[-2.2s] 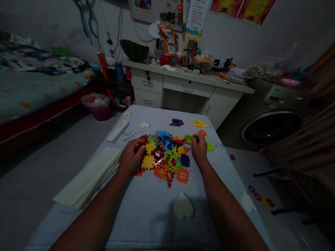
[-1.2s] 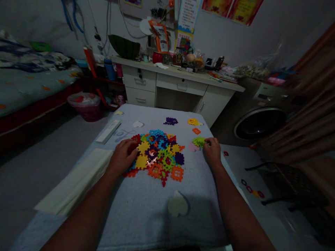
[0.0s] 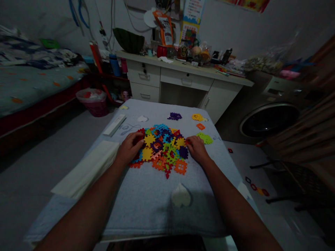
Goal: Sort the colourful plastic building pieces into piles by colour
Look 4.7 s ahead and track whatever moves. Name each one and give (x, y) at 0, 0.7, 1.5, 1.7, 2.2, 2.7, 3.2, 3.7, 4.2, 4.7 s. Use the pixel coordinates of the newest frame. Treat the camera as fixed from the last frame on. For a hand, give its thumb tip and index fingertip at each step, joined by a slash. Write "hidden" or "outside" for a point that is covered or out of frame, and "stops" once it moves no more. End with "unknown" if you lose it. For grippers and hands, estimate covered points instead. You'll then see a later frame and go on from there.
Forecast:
orange triangle piece: hidden (188, 140) (204, 127) stops
solid purple square piece: (183, 152) (183, 152) (183, 152) (183, 152) (183, 152) (185, 149) (185, 133) (177, 116) stops
right hand: (188, 144)/(185, 141) (195, 138)/(193, 137) (209, 129)/(208, 129) (209, 130)/(207, 130) (194, 136)/(193, 136) (184, 157)/(183, 148) (182, 138)/(185, 134) (179, 120)/(181, 117) (181, 122)/(180, 120) (183, 137)/(182, 134)

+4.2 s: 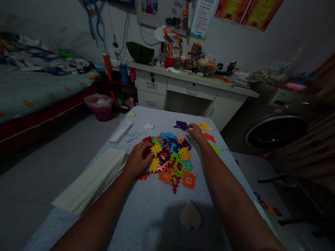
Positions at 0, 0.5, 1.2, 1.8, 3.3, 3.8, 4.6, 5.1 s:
purple open-frame piece: (185, 144) (186, 144) (187, 133) (180, 125) hidden hidden hidden hidden
red triangle piece: hidden hidden (184, 143) (184, 143) (190, 137) (183, 142) stops
yellow plastic piece: hidden hidden (185, 152) (185, 152) (185, 152) (185, 152) (207, 129) (208, 127)
right hand: (187, 131)/(187, 129) (189, 147)/(189, 143) (189, 135)/(192, 134) (182, 126)/(182, 125) (190, 142)/(190, 137) (186, 150)/(186, 146) (206, 134)/(207, 129) (208, 129)/(210, 126)

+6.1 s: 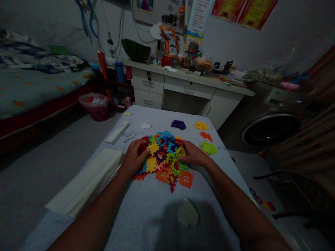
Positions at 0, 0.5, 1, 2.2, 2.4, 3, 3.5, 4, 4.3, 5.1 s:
yellow plastic piece: (181, 151) (185, 148) (200, 126) (198, 124) (198, 124) hidden hidden hidden hidden hidden
blue open-frame piece: hidden hidden hidden (168, 135) (169, 134) (179, 131) (213, 159) (213, 165) stops
right hand: (179, 160)/(180, 149) (183, 154)/(184, 144) (199, 129)/(199, 124) (181, 127)/(179, 127) (171, 131)/(168, 129) (183, 130)/(182, 128) (219, 163)/(215, 160) (212, 170)/(213, 163) (212, 171)/(212, 164) (188, 154)/(184, 149)

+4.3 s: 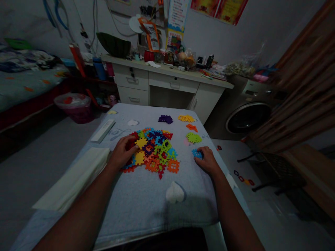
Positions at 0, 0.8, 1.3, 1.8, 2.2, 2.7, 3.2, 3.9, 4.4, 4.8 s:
solid blue square piece: (172, 153) (172, 153) (172, 153) (171, 152) (171, 152) (190, 144) (198, 152) stops
green open-frame piece: hidden hidden hidden hidden hidden hidden (167, 148) (167, 148) (168, 147) (188, 136)
right hand: (197, 157)/(197, 152) (175, 145)/(171, 141) (175, 148)/(172, 144) (176, 155)/(172, 149) (176, 152)/(175, 149) (193, 139)/(192, 136) (204, 148)/(203, 148) (192, 149)/(194, 144) (169, 152)/(168, 144) (186, 140)/(187, 137)

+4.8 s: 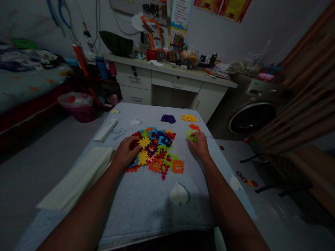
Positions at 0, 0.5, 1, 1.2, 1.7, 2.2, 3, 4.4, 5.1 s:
green open-frame piece: (192, 135) (198, 138) (199, 139) (199, 139) hidden hidden hidden hidden hidden
orange square window piece: (177, 167) (177, 167) (177, 167) (178, 166) (175, 154) (176, 146) (193, 127) stops
right hand: (189, 140)/(190, 136) (203, 139)/(204, 138) (178, 152)/(178, 150) (176, 166)/(173, 155) (174, 157)/(174, 152) (176, 146)/(175, 140) (195, 126)/(195, 125) (194, 143)/(193, 131) (168, 154)/(166, 143)

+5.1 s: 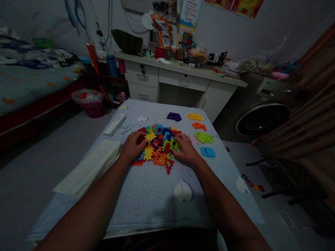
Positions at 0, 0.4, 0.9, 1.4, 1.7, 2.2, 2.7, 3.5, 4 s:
green plastic piece: (175, 145) (209, 133) (211, 137) (210, 138) (209, 138) (208, 139) hidden hidden hidden
green triangle piece: hidden (180, 147) (180, 147) (180, 147) (180, 147) (180, 146) (190, 137) (197, 136) (200, 137)
right hand: (173, 151)/(171, 140) (209, 133)/(207, 130) (216, 134)/(214, 135) (214, 137)/(214, 136) (214, 137)/(214, 134) (177, 151)/(180, 144) (195, 139)/(192, 136) (199, 139)/(198, 136) (182, 142)/(179, 137)

